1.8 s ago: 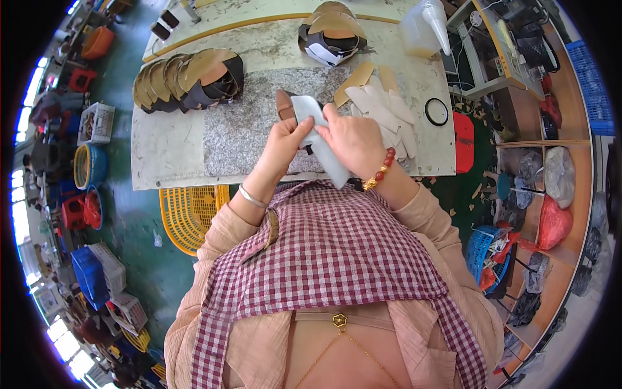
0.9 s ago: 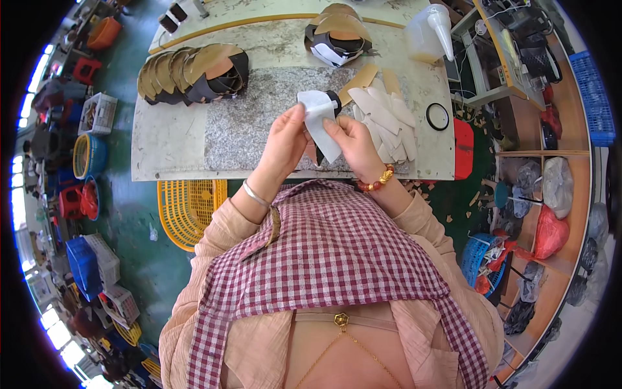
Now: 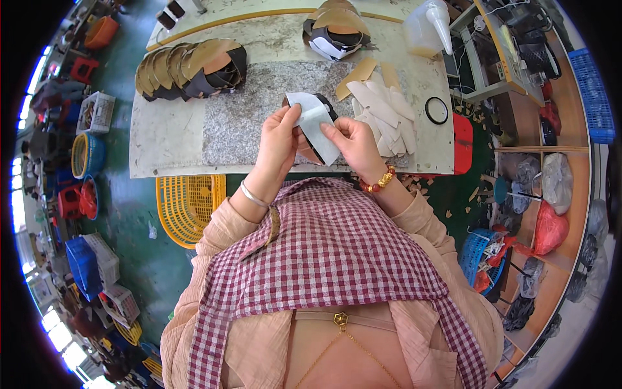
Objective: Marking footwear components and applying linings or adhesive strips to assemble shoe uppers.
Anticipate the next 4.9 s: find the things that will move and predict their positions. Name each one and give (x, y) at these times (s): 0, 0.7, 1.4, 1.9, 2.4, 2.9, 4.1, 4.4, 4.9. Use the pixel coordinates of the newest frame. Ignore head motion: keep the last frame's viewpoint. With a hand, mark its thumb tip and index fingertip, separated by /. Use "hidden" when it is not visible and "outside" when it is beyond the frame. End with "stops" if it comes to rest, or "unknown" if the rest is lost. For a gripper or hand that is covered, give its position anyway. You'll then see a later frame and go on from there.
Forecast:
black and brown shoe upper: (311, 134) (321, 111) (322, 120) (331, 101) (339, 23) stops
white adhesive lining strip: (314, 121) (309, 112) (314, 108) (320, 89) (339, 27) stops
white adhesive lining strip: hidden hidden hidden hidden (375, 95) (379, 87) (330, 122) (339, 115) (319, 115)
left hand: (296, 108)/(305, 110) (313, 116)/(309, 102) (306, 124)/(307, 118) (306, 98)/(314, 94) (301, 131)/(303, 126) (322, 126)/(326, 119) (318, 120)/(316, 104) (317, 121)/(320, 112) (305, 114)/(310, 108)
right hand: (324, 128)/(332, 144) (323, 109)/(316, 113) (331, 97)/(320, 95) (329, 77)/(320, 75) (353, 33)/(356, 25) (388, 117)/(390, 119) (361, 116)/(358, 121) (366, 111)/(362, 120) (347, 125)/(345, 115)

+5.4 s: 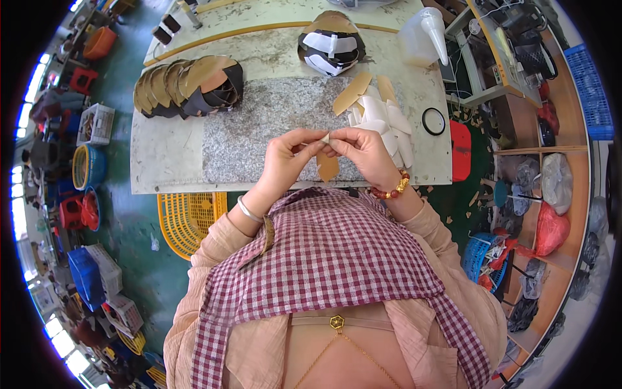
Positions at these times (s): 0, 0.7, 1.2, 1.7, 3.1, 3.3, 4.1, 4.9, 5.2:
white adhesive lining strip: (327, 154) (333, 160) (323, 142) (323, 137) (333, 128) (326, 133) (349, 159) (342, 128) (324, 134)
black and brown shoe upper: (214, 83) (214, 83) (214, 83) (214, 83) (214, 83) (214, 83) (214, 79) (310, 125) (310, 119)
left hand: (319, 148)/(323, 137) (324, 154)/(330, 143) (307, 140)/(312, 136) (314, 144)/(317, 141) (310, 151)/(317, 141) (328, 167)/(330, 152) (218, 92)/(214, 89) (290, 117)/(300, 107) (299, 120)/(310, 109)
right hand: (332, 145)/(324, 141) (333, 150)/(329, 146) (330, 151)/(326, 143) (330, 149)/(330, 142) (365, 150)/(363, 149) (348, 132)/(346, 126) (359, 161)/(358, 152) (349, 122)/(353, 119) (329, 127)/(333, 124)

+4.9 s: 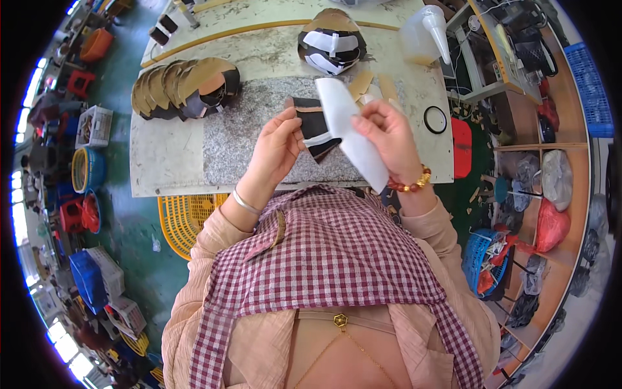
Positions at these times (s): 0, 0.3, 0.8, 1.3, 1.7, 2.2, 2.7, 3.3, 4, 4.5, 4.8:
white adhesive lining strip: (350, 134) (330, 138) (330, 142) (329, 145) (321, 132) (316, 128) (306, 131) (312, 125) (321, 16) (330, 42) (330, 42)
black and brown shoe upper: (313, 126) (313, 121) (308, 123) (313, 121) (319, 114) (325, 131) (310, 149) (320, 132) (324, 27) (332, 36) (332, 36)
left hand: (293, 119)/(303, 108) (302, 122)/(313, 111) (302, 123)/(313, 112) (318, 134)/(323, 136) (304, 121)/(313, 123) (315, 123)/(318, 117) (317, 143)/(312, 135) (305, 127)/(311, 121) (307, 135)/(307, 125) (310, 178)/(309, 165) (316, 179)/(315, 166)
right hand: (354, 124)/(358, 121) (333, 129)/(337, 126) (334, 132)/(339, 129) (333, 133)/(338, 132) (333, 139)/(339, 143) (325, 137)/(333, 143) (322, 109)/(309, 112) (326, 113)/(314, 112) (322, 8)/(313, 6) (360, 92)/(365, 84) (333, 106)/(343, 102)

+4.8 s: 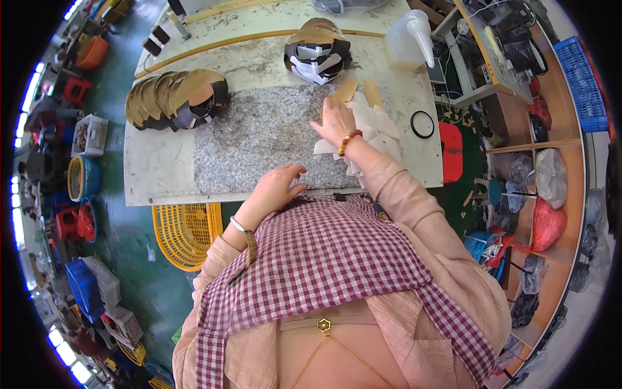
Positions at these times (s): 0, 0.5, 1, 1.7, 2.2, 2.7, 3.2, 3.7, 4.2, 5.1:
white adhesive lining strip: (343, 94) (293, 113) (288, 158) (305, 174) (296, 170) (301, 174) (303, 172) (301, 155) (236, 142) (321, 157)
left hand: (302, 186)/(301, 174) (299, 157)/(301, 143) (298, 161)/(304, 148) (299, 167)/(304, 155) (294, 166)/(298, 157) (299, 164)/(303, 159) (301, 167)/(306, 159) (286, 156)/(291, 151) (223, 145)/(223, 140) (200, 110)/(200, 109)
right hand: (320, 114)/(330, 110) (325, 128)/(325, 126) (315, 152)/(304, 151) (312, 158)/(304, 155) (308, 163)/(300, 161) (310, 164)/(303, 161) (313, 165)/(307, 163) (314, 155)/(311, 158) (370, 185)/(369, 185) (344, 156)/(345, 149)

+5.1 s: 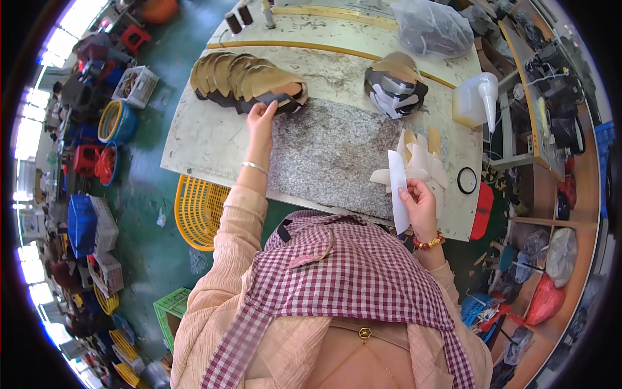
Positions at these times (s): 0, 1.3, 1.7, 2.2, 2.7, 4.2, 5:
white adhesive lining strip: (398, 191) (374, 179) (367, 183) (363, 179) (365, 173) (360, 150) (388, 95)
black and brown shoe upper: (277, 91) (356, 159) (356, 163) (348, 177) (371, 159) (357, 160) (386, 66)
left hand: (272, 103)/(271, 102) (354, 155)/(361, 145) (354, 144)/(361, 143) (354, 161)/(358, 167) (353, 150)/(362, 155) (365, 172)/(365, 169) (369, 61)/(375, 69)
right hand: (400, 191)/(402, 185) (379, 171)/(381, 170) (371, 177)/(376, 176) (382, 177)/(388, 181) (373, 180)/(377, 190) (376, 139)/(369, 148) (385, 120)/(388, 117)

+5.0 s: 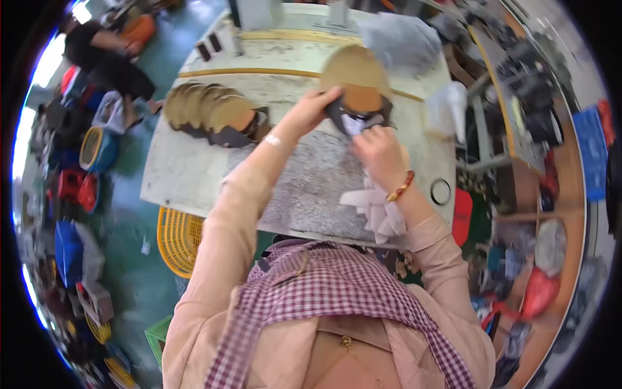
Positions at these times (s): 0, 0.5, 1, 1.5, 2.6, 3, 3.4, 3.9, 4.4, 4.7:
black and brown shoe upper: (358, 92) (368, 105) stops
white adhesive lining strip: (365, 197) (365, 197) (370, 203) (338, 210) (342, 199) (329, 192) (313, 181) (348, 203) (365, 212) (365, 213)
black and brown shoe upper: (238, 121) (238, 121) (238, 121) (238, 121) (238, 121) (238, 121) (238, 121) (238, 121) (249, 119) (286, 133)
tan backing paper: hidden hidden hidden hidden hidden (338, 193) (360, 201) hidden hidden hidden
left hand: (339, 89)/(346, 96) (315, 198)/(317, 193) (330, 215)/(333, 206) (317, 196)/(319, 194) (328, 202)/(333, 197) (317, 192)/(322, 188) (283, 172)/(287, 169) (337, 234)/(350, 225) (260, 137)/(256, 131) (272, 142)/(276, 136)
right hand: (356, 147)/(358, 145) (365, 204)/(367, 188) (374, 206)/(376, 196) (365, 216)/(362, 216) (345, 203)/(342, 198) (338, 198)/(335, 197) (382, 211)/(378, 212) (357, 202)/(351, 196) (371, 211)/(374, 200) (367, 207)/(371, 198)

